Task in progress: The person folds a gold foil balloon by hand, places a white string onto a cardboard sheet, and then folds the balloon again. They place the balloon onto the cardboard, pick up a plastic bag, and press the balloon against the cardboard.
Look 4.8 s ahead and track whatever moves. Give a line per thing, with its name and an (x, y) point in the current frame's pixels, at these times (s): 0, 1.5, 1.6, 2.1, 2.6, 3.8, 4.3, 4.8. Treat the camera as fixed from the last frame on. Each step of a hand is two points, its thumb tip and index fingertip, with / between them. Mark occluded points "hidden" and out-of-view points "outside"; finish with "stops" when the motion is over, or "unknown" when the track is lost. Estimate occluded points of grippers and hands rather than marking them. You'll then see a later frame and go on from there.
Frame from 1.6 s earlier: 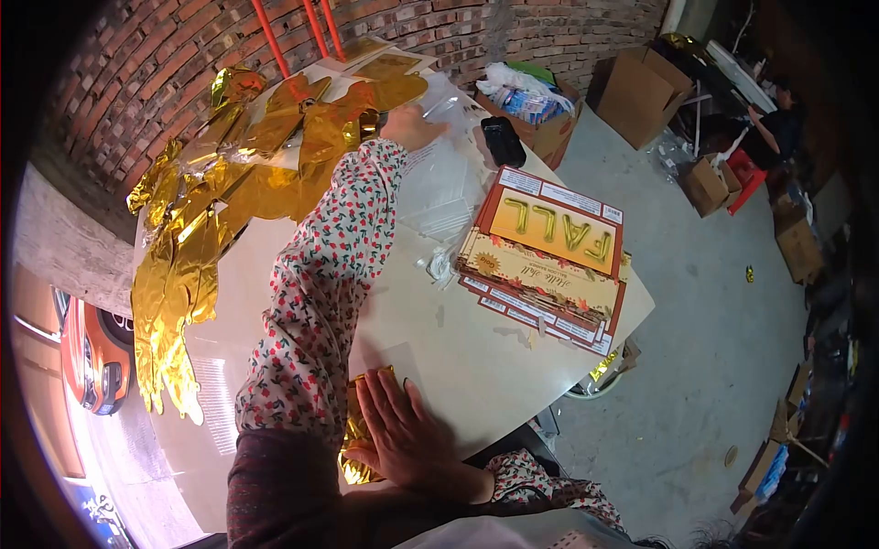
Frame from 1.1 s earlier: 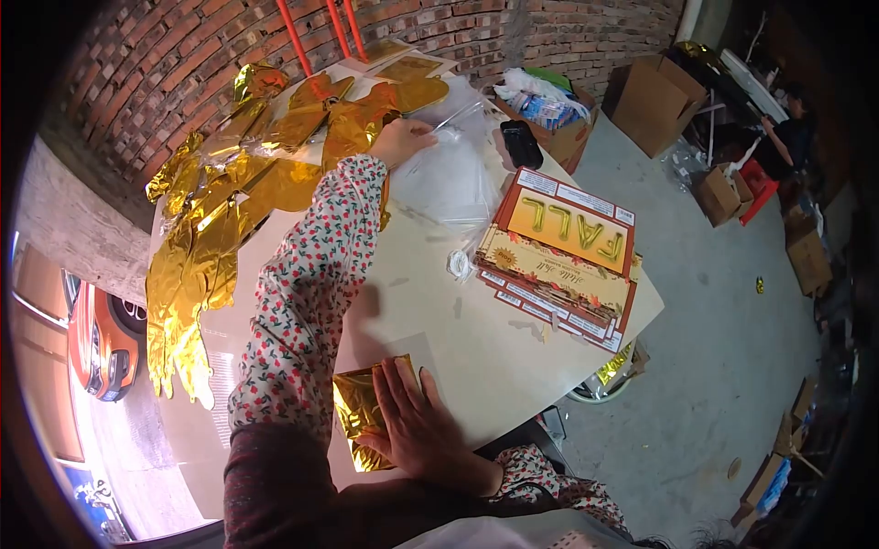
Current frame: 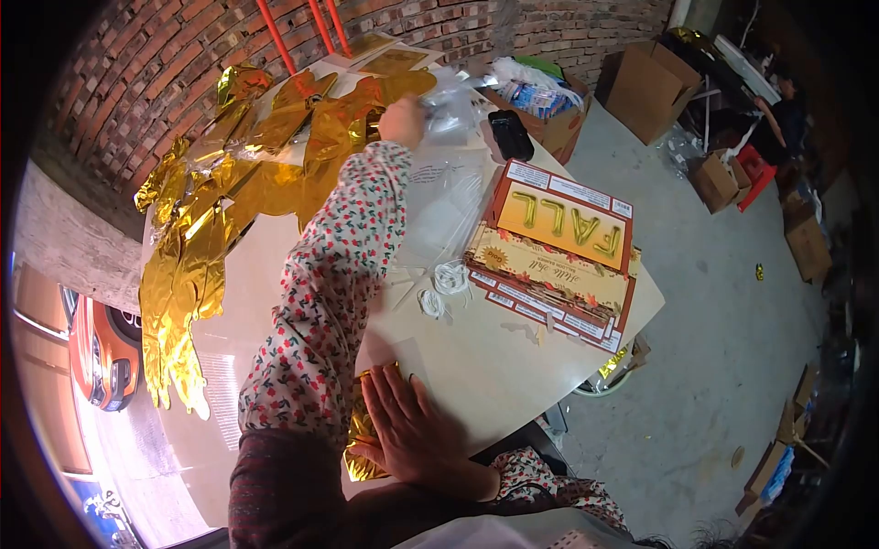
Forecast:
bunch of clear plastic bags: (446, 110) (448, 108) (448, 105) (357, 65) (167, 410) (213, 446) stops
left hand: (423, 111)/(412, 95) (417, 128)/(428, 95) (415, 122)/(424, 94) (325, 71)/(319, 59) (163, 456)/(145, 436) (231, 458)/(201, 432) (216, 483)/(195, 466) (208, 432)/(186, 412)
right hand: (355, 450)/(370, 382) (357, 451)/(362, 383) (357, 452)/(362, 383) (357, 450)/(362, 384) (349, 443)/(348, 387) unknown

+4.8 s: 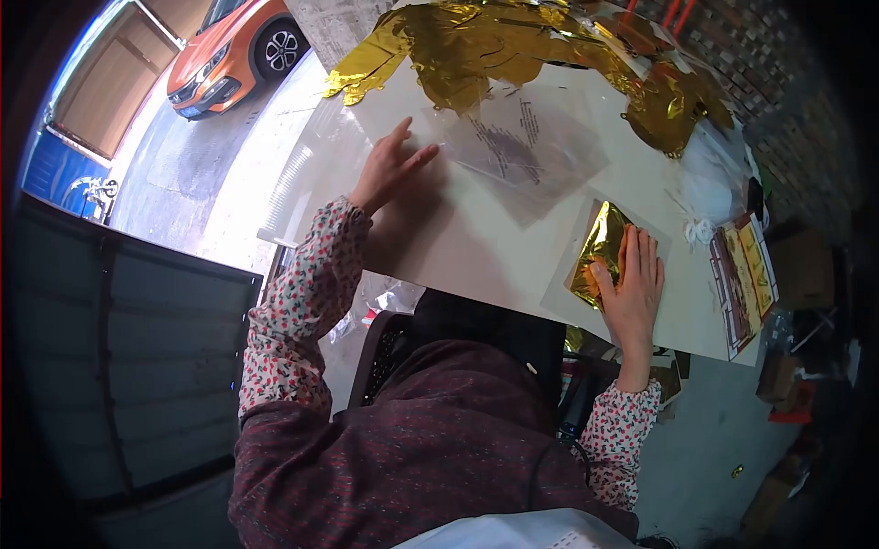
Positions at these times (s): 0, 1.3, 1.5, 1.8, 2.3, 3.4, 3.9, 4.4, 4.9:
bunch of clear plastic bags: (515, 148) (513, 162) (524, 157) (454, 172) (397, 194) (347, 181) (460, 192) stops
single clear plastic bag: hidden hidden hidden hidden hidden hidden (483, 170) (462, 158) (531, 161)
left hand: (432, 149)/(409, 118) (546, 191)/(551, 141) (573, 183)/(579, 139) (516, 236)/(523, 191) (442, 301)/(464, 241) (369, 192)/(366, 176) (514, 231)/(520, 206) (491, 118)/(505, 97) (555, 99)/(548, 100)

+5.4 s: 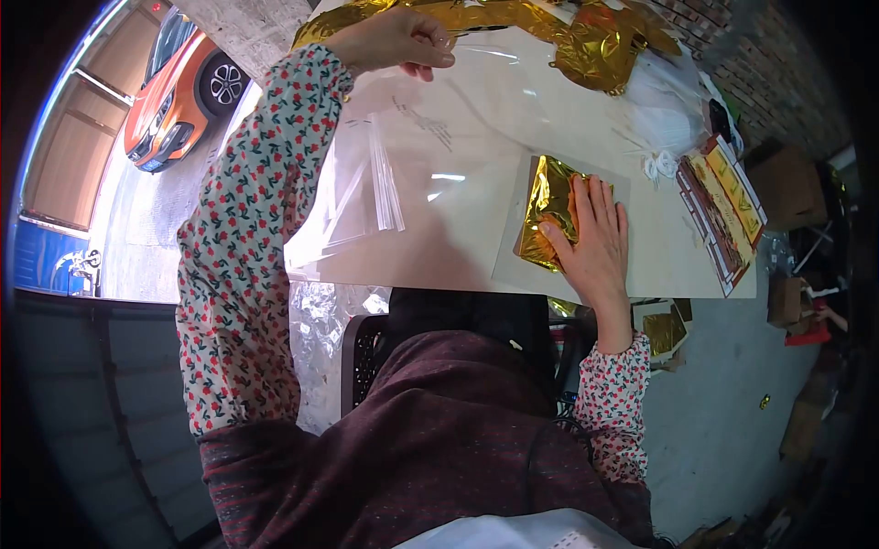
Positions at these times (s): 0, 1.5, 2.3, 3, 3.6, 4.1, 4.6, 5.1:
folded gold foil balloon: (562, 215) (565, 221) (565, 221) (569, 222) (564, 267) (560, 270) (597, 271) (589, 272)
grey cardboard sheet: (563, 220) (566, 224) (566, 223) (569, 227) (563, 272) (560, 274) (593, 275) (586, 272)
single clear plastic bag: (446, 124) (421, 173) stops
left hand: (446, 60)/(453, 50) (539, 240)/(562, 171) (525, 259)/(557, 177) (524, 260)/(554, 178) (507, 291)/(567, 222) (501, 289)/(568, 223) (513, 281)/(550, 201) (517, 329)/(510, 274)

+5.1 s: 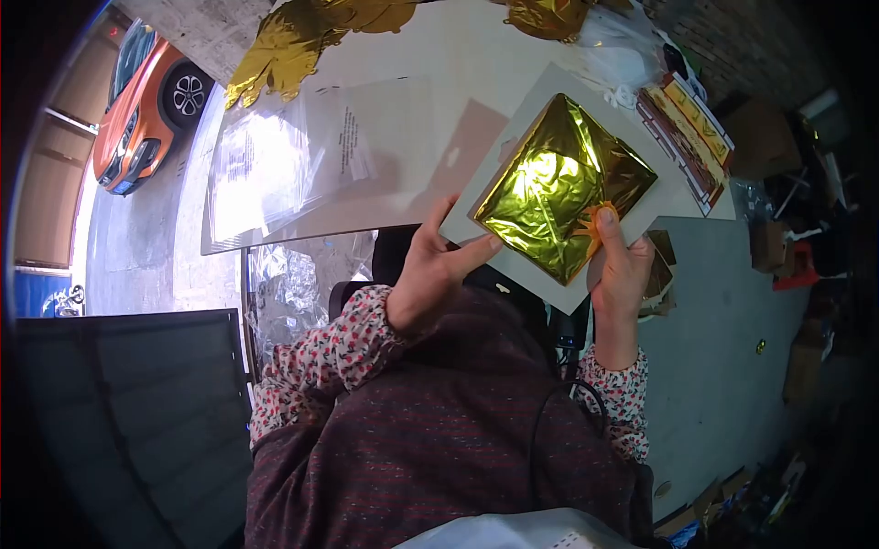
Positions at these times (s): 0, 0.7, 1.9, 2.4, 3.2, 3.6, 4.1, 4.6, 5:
folded gold foil balloon: (562, 188) (543, 190) (531, 203) (532, 213) (532, 211) (532, 212) (538, 206) stops
grey cardboard sheet: (559, 189) (540, 193) (529, 206) (532, 218) (531, 216) (531, 217) (537, 212) (536, 206) (535, 204)
left hand: (496, 241)/(482, 193) (476, 245)/(474, 236) (466, 242)/(456, 234) (474, 242)/(466, 223) (468, 262)/(481, 246) (471, 258)/(501, 245) (482, 250)/(503, 235) stops
right hand: (605, 215)/(601, 205) (585, 215)/(580, 205) (567, 223)/(561, 215) (565, 231)/(562, 223) (563, 225)/(560, 219) (563, 224)/(561, 218) (567, 213)/(562, 210) (613, 207)/(608, 199) (512, 184)/(508, 137)

